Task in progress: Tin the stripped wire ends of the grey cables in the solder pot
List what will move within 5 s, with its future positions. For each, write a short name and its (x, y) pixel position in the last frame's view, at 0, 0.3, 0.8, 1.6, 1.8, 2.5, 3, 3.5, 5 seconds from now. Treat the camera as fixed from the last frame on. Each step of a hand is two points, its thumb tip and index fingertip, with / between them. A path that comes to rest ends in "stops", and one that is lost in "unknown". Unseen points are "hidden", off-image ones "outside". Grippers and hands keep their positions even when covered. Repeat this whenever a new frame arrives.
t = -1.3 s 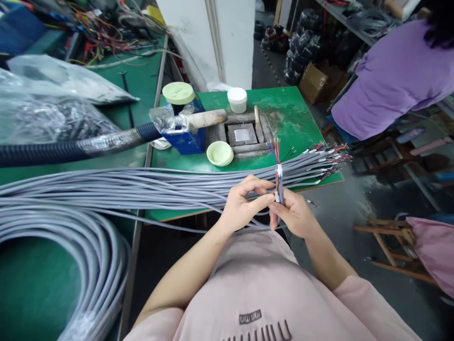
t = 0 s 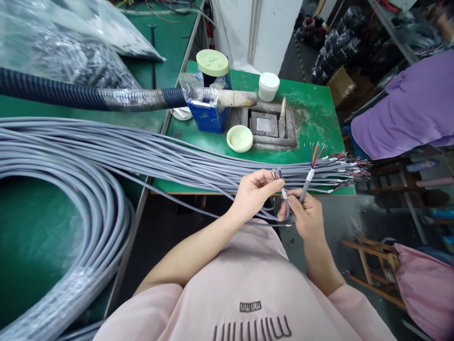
grey cable with stripped coloured wire ends: (306, 188) (306, 187) (306, 185) (287, 199) (286, 199) (283, 202) (290, 197) (286, 197) (285, 196)
grey cable with stripped coloured wire ends: (287, 204) (286, 203) (268, 198) (268, 207) (267, 206) (266, 208) (270, 212) (268, 209) (267, 207)
left hand: (285, 182)/(278, 186) (287, 181)/(276, 187) (271, 161)/(273, 173) (285, 182)/(294, 181) (284, 180)/(292, 181) (285, 181)/(277, 184) (294, 183)/(288, 180) (286, 175)/(282, 181) (282, 173)/(272, 178)
right hand: (289, 197)/(285, 198) (288, 196)/(285, 197) (298, 193)/(289, 209) (292, 204)/(292, 224) (292, 201)/(291, 223) (288, 204)/(290, 227) (291, 199)/(282, 206) stops

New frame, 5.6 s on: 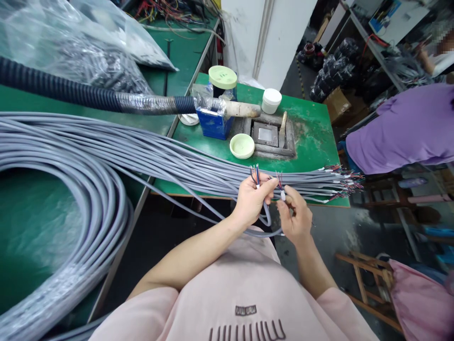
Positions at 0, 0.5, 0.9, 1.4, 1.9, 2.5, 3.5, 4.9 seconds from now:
grey cable with stripped coloured wire ends: (284, 199) (285, 195) (284, 195) (285, 195) (290, 222) (293, 196) (284, 163) (293, 156)
grey cable with stripped coloured wire ends: (267, 212) (268, 213) (267, 212) (267, 213) (264, 211) (258, 210) (224, 181) (227, 177)
left hand: (278, 179)/(270, 184) (277, 180)/(271, 185) (277, 180)/(271, 185) (278, 182)/(272, 185) (272, 180)/(269, 184) (260, 181)/(265, 174) (235, 172)/(241, 174) (234, 168)/(242, 161)
right hand: (280, 204)/(284, 188) (282, 199)/(278, 181) (282, 199)/(280, 179) (281, 198)/(279, 180) (279, 187)/(273, 179) (272, 155)/(269, 159) (242, 140)/(245, 141) (274, 131)/(276, 132)

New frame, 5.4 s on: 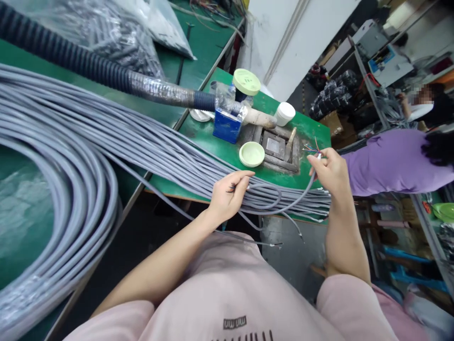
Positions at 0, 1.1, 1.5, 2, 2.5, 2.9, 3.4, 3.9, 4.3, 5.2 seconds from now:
grey cable with stripped coloured wire ends: (312, 179) (292, 250) (264, 247) stops
grey cable with stripped coloured wire ends: (240, 192) (296, 222) (293, 241) (286, 244) (284, 240) stops
left hand: (247, 181)/(254, 175) (302, 215)/(302, 208) (306, 232)/(302, 232) (287, 217)/(277, 219) (291, 210)/(275, 218) (293, 208)/(275, 216) (289, 204)/(274, 213) (290, 208)/(276, 214) (287, 207)/(275, 211) (284, 202)/(276, 204)
right hand: (309, 157)/(312, 158) (321, 253)/(318, 266) (311, 238)/(304, 231) (283, 219)/(282, 231) (280, 216)/(276, 226) (281, 214)/(277, 227) (282, 216)/(277, 226) (280, 218)/(281, 230) (278, 220)/(279, 230) (277, 217)/(277, 227)

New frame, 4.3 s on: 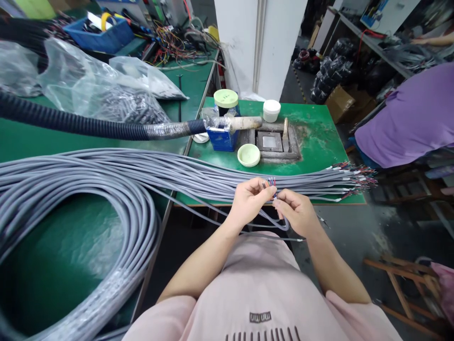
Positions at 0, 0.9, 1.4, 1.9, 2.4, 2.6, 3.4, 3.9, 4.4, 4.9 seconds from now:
left hand: (277, 188)/(269, 195) (273, 184)/(268, 188) (274, 186)/(268, 187) (271, 187)/(272, 187) (262, 188)/(262, 182) (273, 192)/(269, 194) (276, 194)/(273, 198) (275, 188)/(271, 191) (275, 187)/(271, 189) (271, 189)/(270, 192)

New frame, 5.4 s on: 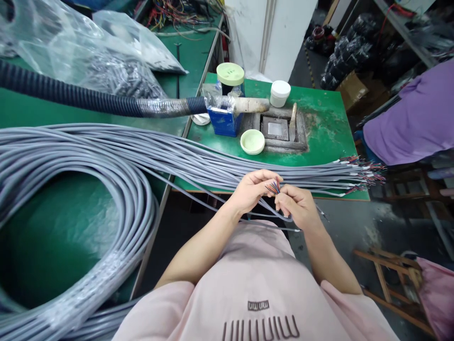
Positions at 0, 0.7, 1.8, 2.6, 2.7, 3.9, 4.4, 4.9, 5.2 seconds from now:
grey cable with stripped coloured wire ends: (288, 218) (294, 205) (288, 165) (295, 151) (295, 151) (334, 201) (285, 231) stops
grey cable with stripped coloured wire ends: (319, 209) (319, 209) (319, 209) (319, 209) (319, 209) (319, 209) (319, 209) (327, 207) (352, 217)
left hand: (277, 181)/(278, 180) (279, 178)/(277, 180) (263, 179)/(266, 176) (261, 179)/(264, 175) (261, 179)/(264, 176) (265, 180)/(266, 177) (281, 196)/(282, 192) (281, 195)/(280, 191) (284, 196)/(286, 194)
right hand: (278, 194)/(278, 206) (283, 184)/(280, 179) (256, 133)/(260, 137) (279, 124)/(282, 126) (279, 124)/(283, 126) (366, 192)/(357, 188) (308, 237)/(308, 237) (335, 211)/(329, 204) (344, 215)/(333, 216)

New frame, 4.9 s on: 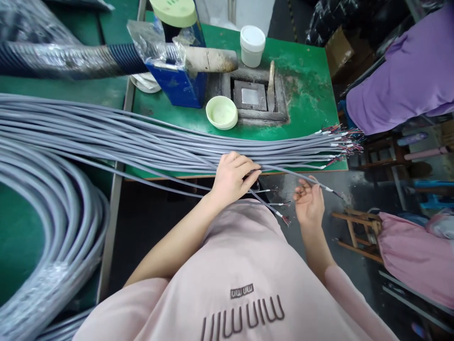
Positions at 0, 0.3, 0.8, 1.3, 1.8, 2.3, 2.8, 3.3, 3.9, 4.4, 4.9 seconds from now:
grey cable with stripped coloured wire ends: (309, 180) (332, 188) (258, 189) (259, 188) (257, 188) (257, 189) (257, 187) (258, 188) (294, 199) (276, 193) (326, 159)
left hand: (259, 173)/(259, 168) (262, 173)/(264, 171) (251, 170)/(250, 178) (252, 168)/(250, 178) (242, 159)/(244, 173) (242, 160)/(243, 173) (243, 160)/(244, 173) (241, 159)/(246, 173) (266, 179)/(268, 175) (268, 169)/(268, 165) (271, 172)/(273, 167)
right hand: (317, 183)/(310, 178) (324, 187)/(314, 189) (253, 195)/(268, 204) (254, 193)/(269, 203) (253, 196)/(266, 205) (254, 195)/(265, 205) (254, 196)/(266, 205) (254, 194)/(266, 205) (298, 204)/(295, 212) (281, 189)/(275, 189) (351, 159)/(338, 154)

